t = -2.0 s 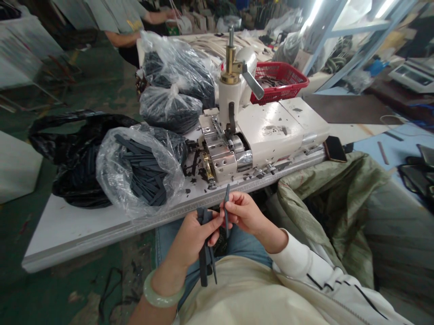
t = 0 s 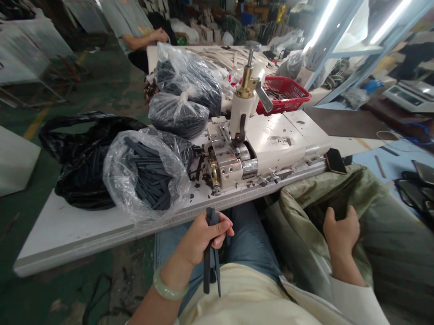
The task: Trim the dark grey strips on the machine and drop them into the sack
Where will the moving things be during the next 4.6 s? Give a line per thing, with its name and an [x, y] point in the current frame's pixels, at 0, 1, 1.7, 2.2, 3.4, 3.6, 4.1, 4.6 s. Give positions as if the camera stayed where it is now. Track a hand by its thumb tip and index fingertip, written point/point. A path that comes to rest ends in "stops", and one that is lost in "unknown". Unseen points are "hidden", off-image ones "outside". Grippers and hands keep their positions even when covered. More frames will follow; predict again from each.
bunch of dark grey strips: [211, 253] [212, 279] [214, 260] [205, 254] [204, 259] [216, 258] [213, 277] [213, 256]
dark grey strip: hidden [229, 226] [230, 219] [238, 172] hidden hidden hidden hidden
left hand: [233, 222]/[231, 226] [227, 220]/[238, 236] [233, 227]/[227, 228] [219, 216]/[223, 223] [215, 216]/[225, 223] [212, 205]/[238, 224] [225, 223]/[234, 237] [224, 218]/[223, 219]

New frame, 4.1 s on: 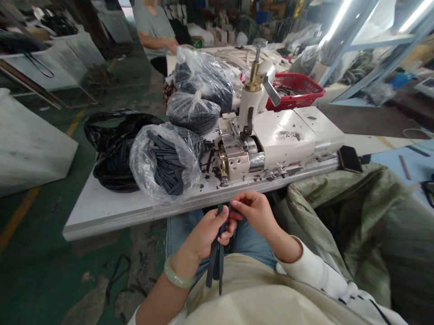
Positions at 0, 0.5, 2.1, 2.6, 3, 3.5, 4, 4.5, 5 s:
bunch of dark grey strips: [217, 250] [218, 233] [205, 222] [207, 220] [208, 225] [220, 239] [221, 241] [217, 235] [214, 233]
dark grey strip: hidden [241, 194] [240, 169] [251, 152] hidden hidden hidden hidden hidden
dark grey strip: hidden hidden hidden hidden hidden hidden [233, 200] [240, 194] [244, 196]
left hand: [230, 206]/[238, 220] [230, 202]/[229, 204] [217, 193]/[218, 195] [215, 191]/[216, 195] [199, 183]/[224, 196] [221, 193]/[235, 216] [233, 198]/[237, 205] [231, 199]/[234, 208] [230, 204]/[228, 212]
right hand: [233, 201]/[236, 204] [259, 184]/[262, 190] [241, 174]/[241, 184] [253, 150]/[252, 161] unknown

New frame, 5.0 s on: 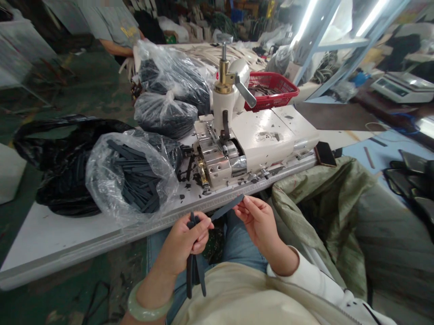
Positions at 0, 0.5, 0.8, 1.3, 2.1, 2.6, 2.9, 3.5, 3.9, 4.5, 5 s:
bunch of dark grey strips: [194, 258] [193, 253] [191, 251] [190, 252] [188, 244] [192, 249] [210, 261] [199, 276] [203, 269] [201, 263] [199, 264]
dark grey strip: [226, 209] [230, 218] [230, 218] [223, 220] [228, 157] hidden hidden hidden hidden hidden hidden
dark grey strip: hidden hidden hidden hidden hidden hidden hidden [225, 214] [226, 207] [221, 205] [215, 207]
left hand: [211, 219]/[209, 228] [210, 221]/[208, 218] [210, 222]/[206, 218] [210, 224]/[207, 220] [202, 211]/[200, 209] [183, 197]/[214, 209] [201, 204]/[230, 226] [221, 224]/[228, 233] [222, 222]/[227, 230] [222, 222]/[224, 226] [218, 220]/[226, 225]
right hand: [245, 199]/[241, 198] [248, 216]/[245, 211] [242, 225]/[241, 208] [235, 221]/[230, 217] [232, 158]/[232, 169] [310, 198]/[328, 193] [230, 213]/[224, 211] [237, 187]/[237, 190] [230, 206]/[222, 200] [219, 205]/[217, 206] [218, 199]/[211, 201]

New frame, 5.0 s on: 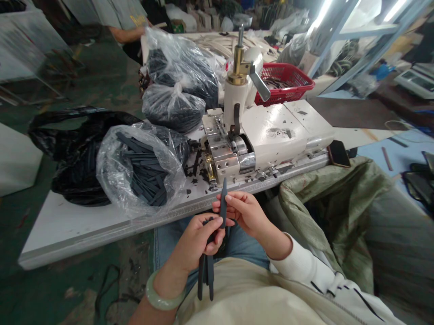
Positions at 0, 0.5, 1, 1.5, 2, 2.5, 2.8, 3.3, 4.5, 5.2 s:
bunch of dark grey strips: [206, 261] [199, 256] [199, 252] [207, 251] [205, 267] [201, 268] [201, 268] [201, 271] [205, 259] [203, 254]
dark grey strip: [223, 204] [227, 168] [237, 151] hidden hidden hidden hidden hidden hidden hidden
dark grey strip: hidden hidden hidden hidden hidden [233, 214] [233, 211] [228, 210] [235, 156] [322, 176]
left hand: [225, 217]/[233, 223] [214, 209]/[223, 213] [212, 206]/[221, 210] [199, 194]/[233, 209] [216, 214]/[232, 214] [221, 221]/[222, 224] [225, 226]/[216, 234] [224, 223]/[225, 230] [224, 217]/[230, 221] [204, 200]/[226, 214]
right hand: [227, 197]/[218, 198] [229, 170]/[227, 178] [242, 153]/[240, 161] unknown

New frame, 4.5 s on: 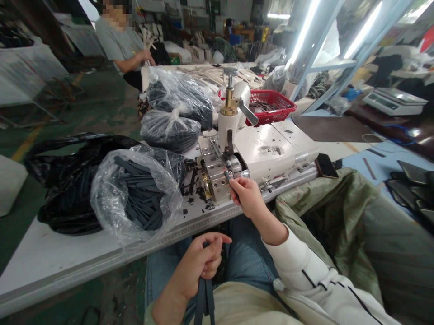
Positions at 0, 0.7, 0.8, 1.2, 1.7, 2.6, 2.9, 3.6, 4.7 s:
bunch of dark grey strips: [205, 287] [202, 282] [203, 281] [212, 271] [211, 255] [192, 260] [197, 249] [182, 240] [218, 267]
dark grey strip: [231, 175] [313, 190] [316, 205] hidden hidden hidden hidden hidden hidden
dark grey strip: hidden hidden hidden hidden hidden [224, 245] [218, 249] [230, 177] hidden
left hand: [223, 237]/[229, 241] [202, 221]/[225, 235] [200, 218]/[224, 230] [194, 219]/[215, 222] [204, 233]/[223, 244] [208, 238]/[208, 247] [213, 231]/[211, 238] [197, 225]/[201, 236] [232, 246]/[237, 247]
right hand: [228, 179]/[231, 188] [314, 194]/[304, 198] [320, 206]/[319, 208] [207, 289]/[208, 298] [219, 258]/[211, 283] [233, 245]/[229, 243] [217, 261]/[213, 263] [232, 175]/[233, 186] [256, 229]/[249, 221]

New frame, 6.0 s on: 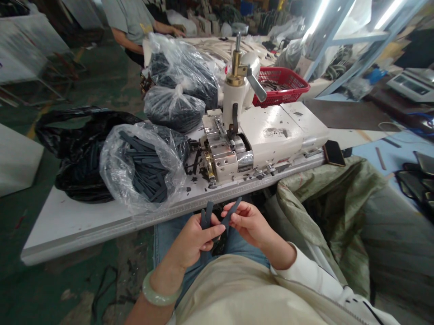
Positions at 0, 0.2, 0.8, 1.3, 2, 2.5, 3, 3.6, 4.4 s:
bunch of dark grey strips: [205, 231] [203, 230] [202, 219] [201, 219] [207, 231] [188, 246] [193, 232] [191, 231] [183, 219]
dark grey strip: [229, 215] [226, 222] [231, 165] [233, 153] hidden hidden hidden hidden hidden
dark grey strip: hidden hidden hidden hidden hidden [219, 210] [221, 213] [215, 227] [231, 164]
left hand: [226, 226]/[217, 229] [221, 222]/[217, 227] [214, 206]/[224, 219] [209, 203]/[219, 216] [207, 202]/[232, 218] [205, 221]/[216, 222] [210, 212]/[213, 211] [206, 214]/[209, 212] [199, 204]/[200, 208]
right hand: [232, 219]/[227, 208] [232, 218]/[227, 209] [231, 166]/[232, 178] [233, 150]/[234, 160] [301, 201]/[305, 197] [235, 195]/[231, 194] [239, 219]/[232, 216] [234, 242]/[223, 227] [231, 166]/[230, 180]

